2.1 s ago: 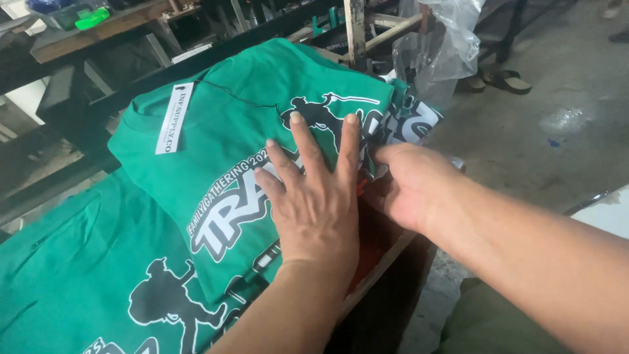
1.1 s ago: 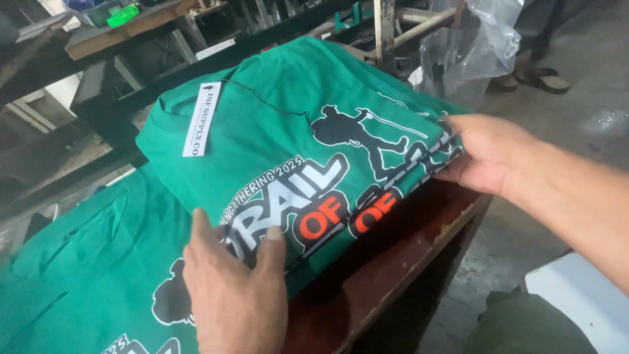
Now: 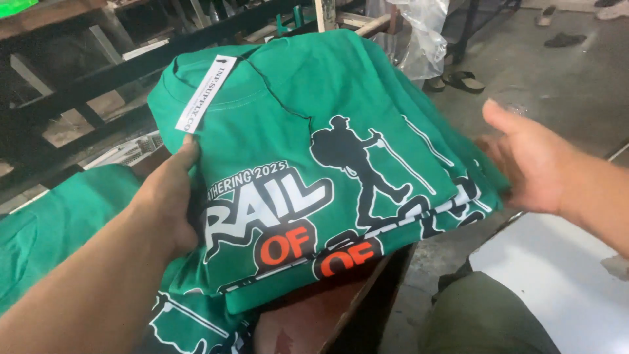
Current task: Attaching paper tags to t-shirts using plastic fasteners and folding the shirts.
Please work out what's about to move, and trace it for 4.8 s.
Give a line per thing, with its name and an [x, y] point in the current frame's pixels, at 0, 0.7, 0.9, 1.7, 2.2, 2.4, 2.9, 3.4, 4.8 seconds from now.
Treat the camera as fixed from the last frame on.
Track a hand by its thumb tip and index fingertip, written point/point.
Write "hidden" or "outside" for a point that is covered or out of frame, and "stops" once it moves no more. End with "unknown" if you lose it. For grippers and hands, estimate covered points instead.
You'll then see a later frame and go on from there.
stack of folded green t-shirts with hang tag: [319, 162] [322, 163] [323, 161] [293, 145] [266, 130] [279, 131] [302, 140] [368, 101] hidden
left hand: [195, 134]/[216, 159] [190, 115]/[223, 136] [202, 108]/[234, 130] [208, 123]/[232, 138] [192, 107]/[228, 129] [193, 109]/[234, 129] [246, 148]/[172, 164] [318, 164]/[295, 128] outside
right hand: [486, 103]/[451, 145] [384, 67]/[372, 106] [371, 57]/[360, 96] [353, 84]/[360, 88] [339, 79]/[347, 70] [365, 82]/[371, 67] [349, 82]/[355, 61] [454, 94]/[476, 64] [17, 172]/outside

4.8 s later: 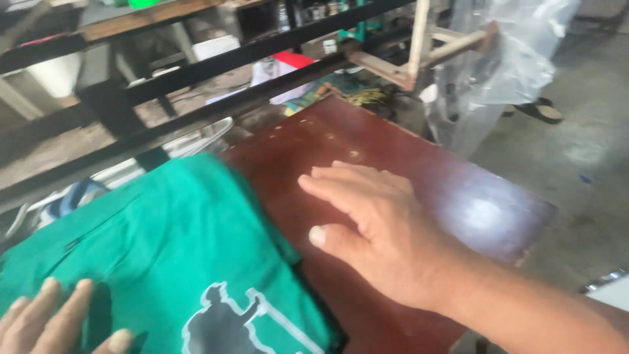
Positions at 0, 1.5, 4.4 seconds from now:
left hand: [122, 335]/[82, 291] [93, 331]/[63, 300] unknown
right hand: [317, 234]/[304, 183] [137, 347]/[121, 293] [127, 353]/[129, 286]

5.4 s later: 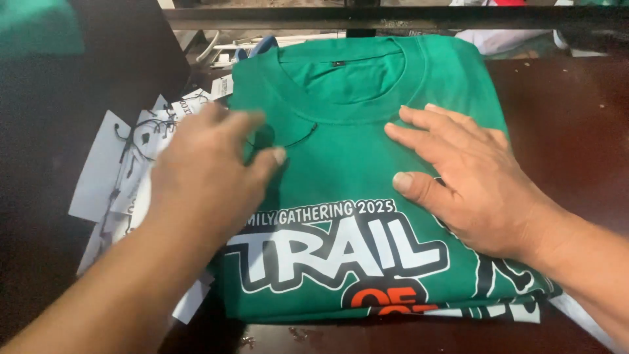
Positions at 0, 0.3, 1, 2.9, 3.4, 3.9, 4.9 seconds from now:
left hand: [266, 137]/[245, 112] [162, 145]/[170, 141] outside unknown
right hand: [401, 176]/[388, 129] [402, 176]/[388, 129] outside unknown

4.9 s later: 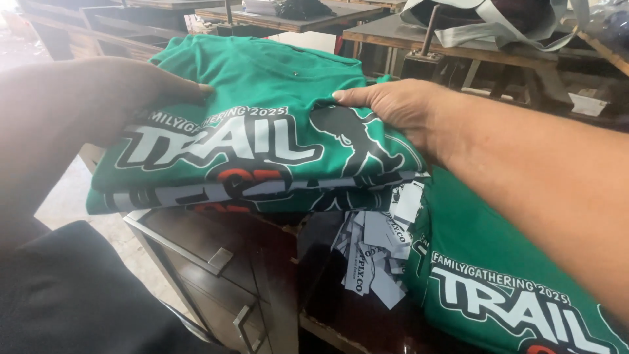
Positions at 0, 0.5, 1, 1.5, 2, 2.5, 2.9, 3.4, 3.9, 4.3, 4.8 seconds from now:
stack of folded green t-shirts: [255, 123] [416, 128] outside [582, 260] [560, 257] [576, 250] [563, 256] [566, 240] [564, 251] stops
left hand: [201, 93]/[171, 89] [329, 97]/[313, 79] [535, 185]/[506, 161] [500, 153]/[494, 173] [485, 171]/[477, 187] [503, 171]/[484, 174] [502, 143]/[495, 165] [488, 144]/[483, 157] [517, 149]/[486, 114] [543, 202]/[507, 167] [516, 250]/[486, 208]
right hand: [341, 94]/[343, 105] [483, 114]/[515, 72] outside outside outside outside outside outside outside [581, 203]/[596, 172] [594, 240]/[598, 205]

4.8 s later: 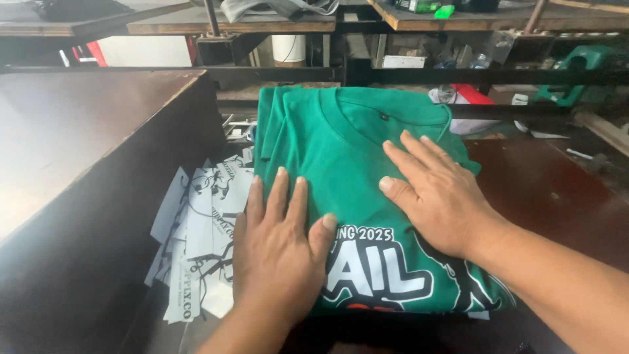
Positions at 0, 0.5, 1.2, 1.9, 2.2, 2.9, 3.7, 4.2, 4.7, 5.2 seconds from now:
white paper tag with black string: hidden hidden hidden hidden hidden hidden [196, 166] [192, 135] [167, 106] [213, 104]
left hand: [327, 215]/[299, 180] [194, 219]/[192, 196] [235, 189]/[217, 195] [216, 190]/[213, 187] [232, 186]/[211, 194] [225, 194]/[215, 199] [214, 150]/[210, 150] [167, 157]/[172, 152] [186, 124]/[191, 128] [231, 124]/[243, 104]

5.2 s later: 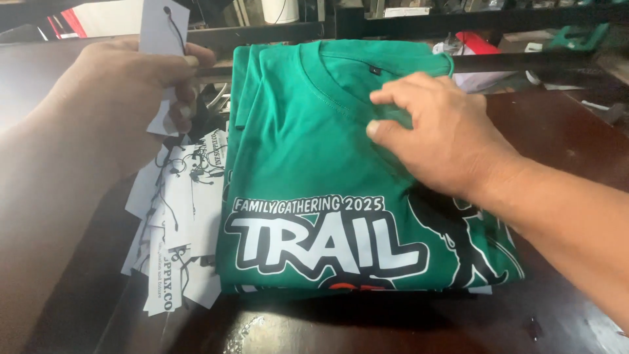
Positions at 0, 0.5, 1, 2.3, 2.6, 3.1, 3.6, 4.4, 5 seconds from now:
white paper tag with black string: [164, 64] [152, 100] [197, 78] [269, 138] [267, 136] [302, 124] [323, 114] [288, 136] [307, 138]
left hand: [191, 89]/[202, 63] [174, 64]/[198, 58] [213, 63]/[231, 61] [277, 117]/[288, 121] [273, 122]/[284, 120] [309, 112]/[320, 106] [312, 111]/[328, 102] [339, 50]/[332, 27] [306, 61]/[302, 57]
right hand: [373, 127]/[374, 103] [237, 81]/[225, 41] [289, 69]/[282, 73] [284, 118]/[291, 131] [369, 85]/[361, 73] [335, 90]/[328, 82] [338, 91]/[340, 104] [367, 76]/[372, 93] [392, 92]/[383, 91]

